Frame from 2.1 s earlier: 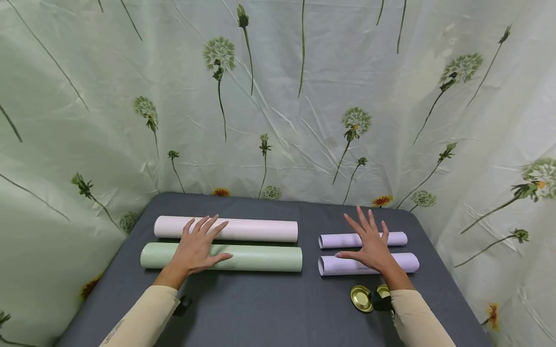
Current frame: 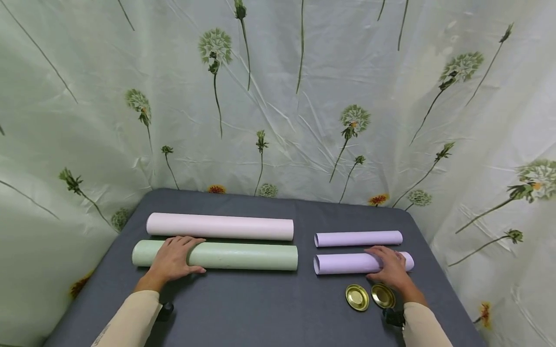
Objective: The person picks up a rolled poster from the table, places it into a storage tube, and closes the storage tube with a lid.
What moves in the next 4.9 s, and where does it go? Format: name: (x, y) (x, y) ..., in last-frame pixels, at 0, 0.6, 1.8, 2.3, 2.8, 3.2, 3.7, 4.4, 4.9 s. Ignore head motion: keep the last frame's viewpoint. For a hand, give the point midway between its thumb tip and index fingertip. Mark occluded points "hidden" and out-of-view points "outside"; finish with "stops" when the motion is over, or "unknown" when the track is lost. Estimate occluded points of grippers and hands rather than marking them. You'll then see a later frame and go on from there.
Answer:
light green storage tube: (215, 255) (215, 255) (215, 255) (215, 256) (215, 255) (214, 254) (211, 249) (212, 242) (210, 240)
rolled lavender poster: (363, 263) (363, 263) (362, 259) (362, 254) (364, 249) (365, 246) (369, 243) stops
left hand: (200, 257) (201, 257) (200, 257) (201, 257) (201, 257) (198, 256) (194, 251) (192, 245) (192, 243)
right hand: (366, 266) (366, 265) (366, 262) (367, 257) (367, 250) (368, 249) (372, 246) stops

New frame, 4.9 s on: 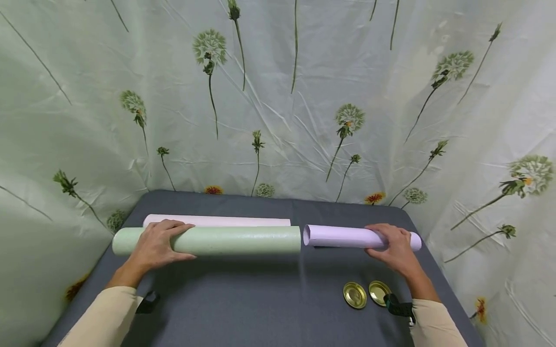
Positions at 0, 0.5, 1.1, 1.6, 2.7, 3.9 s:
rolled lavender poster: (362, 238) (360, 239) (353, 239) (348, 239) (337, 239) (324, 237)
right hand: (366, 242) (362, 243) (355, 242) (349, 241) (340, 241) (328, 240)

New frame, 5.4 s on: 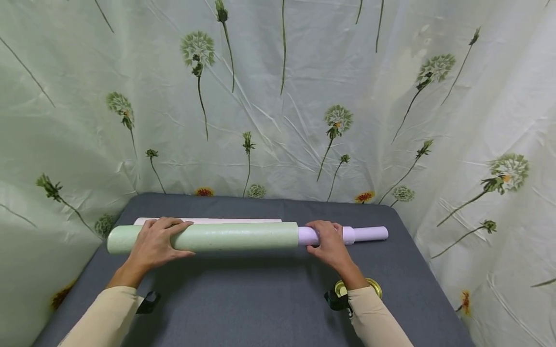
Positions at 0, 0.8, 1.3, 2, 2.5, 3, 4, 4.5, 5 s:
rolled lavender poster: (305, 235) (305, 235) (305, 235) (308, 235) (317, 235) (320, 238) (319, 241) stops
right hand: (305, 238) (298, 238) (297, 238) (303, 235) (341, 227) (354, 238) (344, 241) (340, 241) (333, 241)

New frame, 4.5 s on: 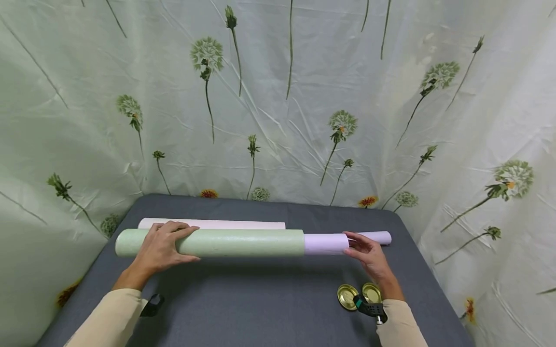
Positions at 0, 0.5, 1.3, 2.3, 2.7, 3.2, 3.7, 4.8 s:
rolled lavender poster: (321, 244) (319, 243) (317, 243) (311, 241) (310, 242) (308, 243) hidden hidden
right hand: (343, 245) (336, 244) (325, 244) (312, 243) (309, 243) (306, 245) (304, 245) (334, 260)

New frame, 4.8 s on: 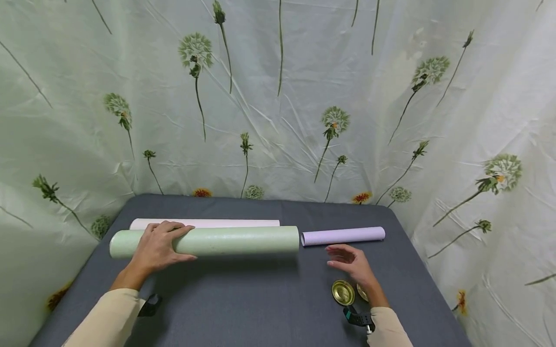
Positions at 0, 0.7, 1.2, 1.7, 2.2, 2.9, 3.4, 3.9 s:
round gold metal lid: (364, 291) (364, 291) (364, 291) (369, 289) (368, 288) (354, 272) (336, 258) (322, 247)
right hand: (328, 257) (360, 277) (359, 292) (362, 292) (362, 289) (348, 271) (331, 258) (318, 248)

